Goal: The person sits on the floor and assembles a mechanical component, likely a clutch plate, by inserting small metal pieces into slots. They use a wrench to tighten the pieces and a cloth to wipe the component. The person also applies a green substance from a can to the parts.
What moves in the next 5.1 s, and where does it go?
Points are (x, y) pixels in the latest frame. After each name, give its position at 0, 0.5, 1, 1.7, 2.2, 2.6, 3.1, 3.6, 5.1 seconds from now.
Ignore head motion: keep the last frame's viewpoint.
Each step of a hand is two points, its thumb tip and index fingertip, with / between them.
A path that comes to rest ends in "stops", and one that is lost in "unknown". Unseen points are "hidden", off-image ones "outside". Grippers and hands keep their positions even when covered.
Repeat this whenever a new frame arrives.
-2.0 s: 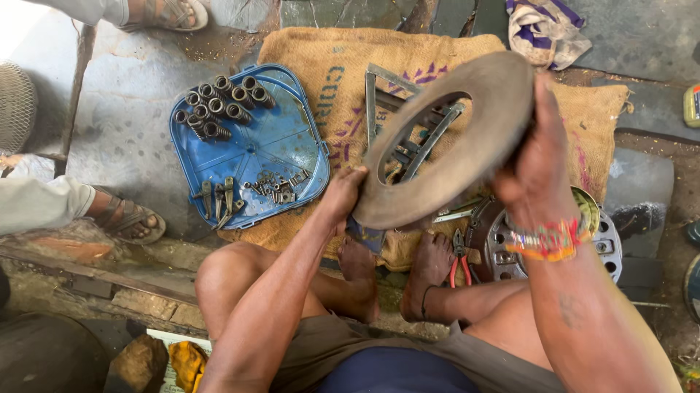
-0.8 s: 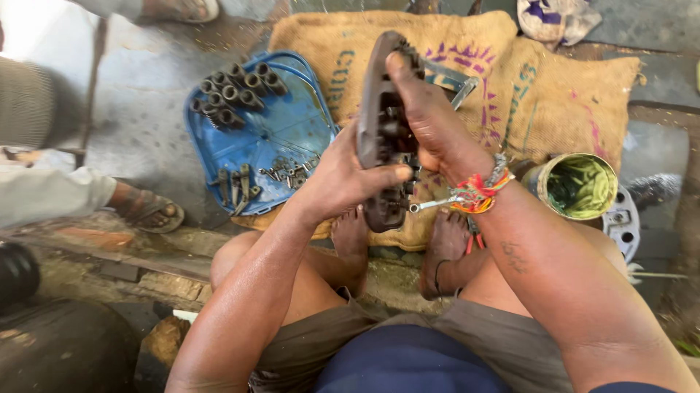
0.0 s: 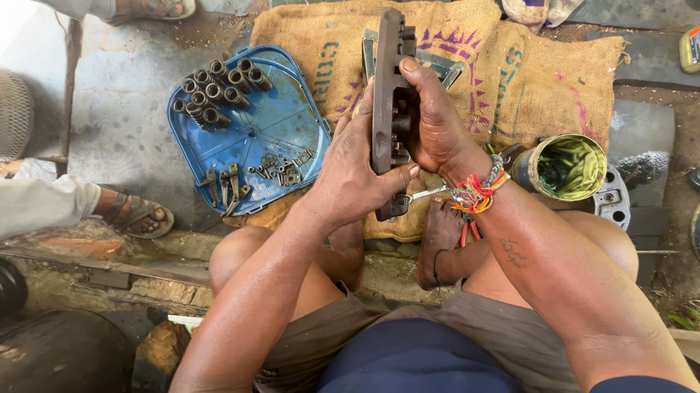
blue denim rag with orange stripe: hidden hidden hidden (382, 124) (369, 140) hidden hidden hidden hidden
left hand: (416, 172)/(370, 74) (407, 145)/(378, 65) (409, 116)/(383, 55) (434, 150)/(378, 57) (415, 157)/(377, 70) (418, 150)/(371, 67) (406, 142)/(391, 100) (419, 148)/(377, 65) (422, 110)/(374, 57)
right hand: (409, 62)/(383, 76) (422, 59)/(389, 86) (423, 61)/(390, 80) (418, 80)/(388, 92) (394, 96)/(375, 102) (404, 81)/(382, 88) (385, 99)/(373, 112) (404, 109)/(383, 104) (407, 96)/(398, 110)

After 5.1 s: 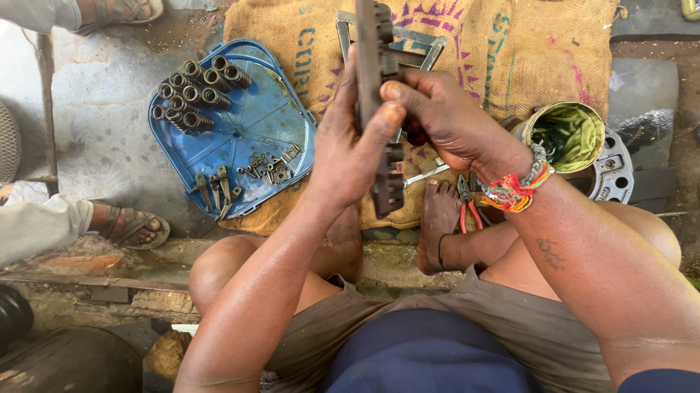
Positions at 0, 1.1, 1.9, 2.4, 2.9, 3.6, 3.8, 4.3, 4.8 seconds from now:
blue denim rag with orange stripe: hidden hidden (355, 109) hidden hidden hidden (365, 119) (358, 120) (359, 124)
left hand: (400, 103)/(348, 48) (393, 116)/(349, 45) (382, 120)/(334, 55) (398, 146)/(357, 55) (401, 145)/(350, 62) (401, 132)/(349, 54) (411, 138)/(354, 55) (403, 134)/(356, 54) (402, 140)/(348, 63)
right hand: (386, 87)/(380, 102) (383, 82)/(372, 105) (395, 75)/(378, 96) (379, 92)/(372, 89) (381, 88)/(369, 93) (394, 69)/(379, 96) (397, 67)/(383, 89) (391, 69)/(376, 90) (394, 63)/(373, 88)

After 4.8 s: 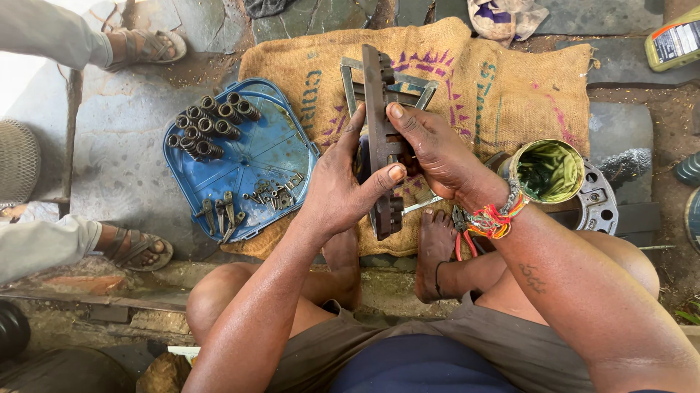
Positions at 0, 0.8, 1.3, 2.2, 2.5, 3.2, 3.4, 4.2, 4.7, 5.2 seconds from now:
metal clutch pressure plate ring: (380, 142) (380, 140) (374, 141) (367, 155) (367, 155) (370, 145) (368, 137) (373, 143) (371, 153) (367, 162)
blue denim rag with orange stripe: (362, 158) (360, 160) (364, 205) (368, 262) (375, 262) (376, 248) (382, 231) (387, 238) (387, 242) (389, 270)
left hand: (402, 174)/(353, 105) (402, 179)/(350, 107) (395, 175)/(359, 119) (384, 170)/(371, 134) (385, 170)/(371, 134) (395, 165)/(376, 123) (388, 164)/(371, 123) (392, 165)/(372, 124) (388, 168)/(372, 128) (384, 169)/(366, 133)
right hand: (395, 107)/(375, 127) (400, 104)/(380, 130) (385, 173)/(373, 161) (395, 217)/(397, 205) (400, 224)/(404, 203) (406, 210)/(404, 206) (402, 220)/(401, 216) (383, 255)/(383, 253) (405, 228)/(405, 224) (402, 256)/(403, 253)

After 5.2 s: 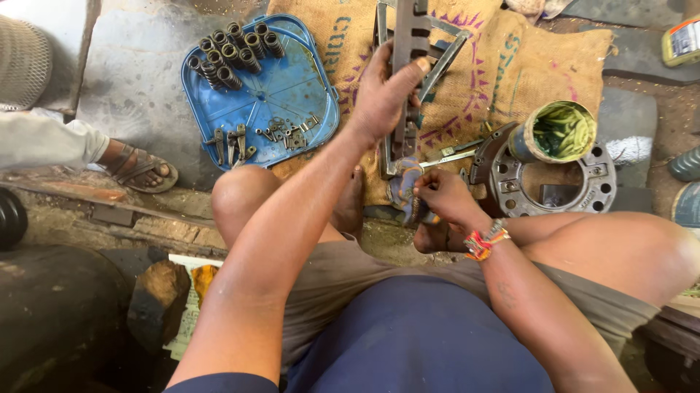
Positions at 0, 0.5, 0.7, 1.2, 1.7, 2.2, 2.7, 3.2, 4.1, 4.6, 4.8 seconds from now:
metal clutch pressure plate ring: (407, 68) (399, 62) (406, 64) (411, 69) (414, 68) (412, 68) (410, 52) (410, 55) (405, 56) (415, 58) (415, 58)
blue denim rag with orange stripe: (406, 191) (408, 198) (400, 206) (397, 213) stops
left hand: (426, 66)/(408, 44) (412, 61)/(412, 53) (418, 65)/(415, 43) (422, 58)/(398, 20) (419, 31)/(403, 12) (417, 39)/(397, 21) (403, 34)/(403, 21) (405, 36)/(399, 23) (358, 26)/(378, 27) (163, 38)/(162, 24) (194, 121)/(191, 119)
right hand: (416, 190)/(417, 189) (421, 201)/(422, 197) (414, 207)/(412, 203) (420, 140)/(409, 148) (421, 145)/(414, 153) (428, 143)/(416, 157) (447, 127)/(436, 140) (459, 109)/(436, 117) (454, 128)/(452, 117) (482, 132)/(481, 137) (486, 146)/(490, 153)

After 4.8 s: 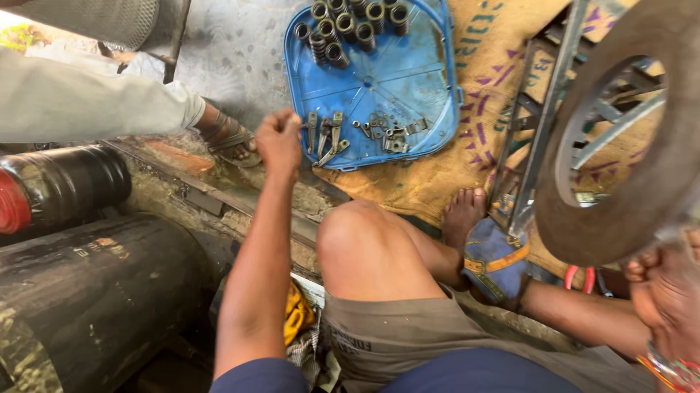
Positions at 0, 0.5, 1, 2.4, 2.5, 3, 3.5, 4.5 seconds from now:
metal clutch pressure plate ring: (623, 131) (623, 131) (623, 131) (623, 131) (623, 131) (633, 134) (614, 140) (608, 141)
small metal release lever: (336, 130) (336, 130) (333, 130) (627, 380) (630, 324) (651, 192) (626, 205) hidden
left hand: (298, 116)/(294, 111) (338, 144)/(327, 142) (327, 138)/(324, 141) outside outside (628, 92)/(635, 112) (633, 147)/(639, 143) (631, 179)/(638, 158)
right hand: (659, 236)/(663, 247) (643, 244)/(646, 246) (615, 239)/(612, 239) (615, 365)/(611, 362) (637, 332)/(636, 334) (657, 199)/(654, 204) (625, 200)/(633, 210) (619, 199)/(603, 198)

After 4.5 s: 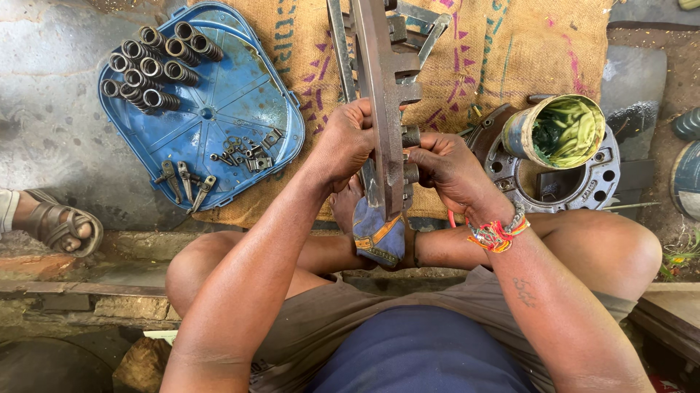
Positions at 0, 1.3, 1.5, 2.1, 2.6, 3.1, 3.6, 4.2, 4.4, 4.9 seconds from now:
left hand: (401, 134)/(403, 113) (409, 145)/(406, 117) (409, 148)/(405, 118) (405, 147)/(406, 121) (409, 155)/(406, 125) (410, 148)/(404, 131) (409, 143)/(404, 132) (405, 144)/(403, 138) stops
right hand: (404, 153)/(396, 155) (404, 162)/(403, 169) (405, 161)/(402, 168) (407, 165)/(408, 174) (406, 168)/(405, 174) (409, 168)/(398, 167) (430, 194)/(427, 181) (409, 211)/(404, 208) stops

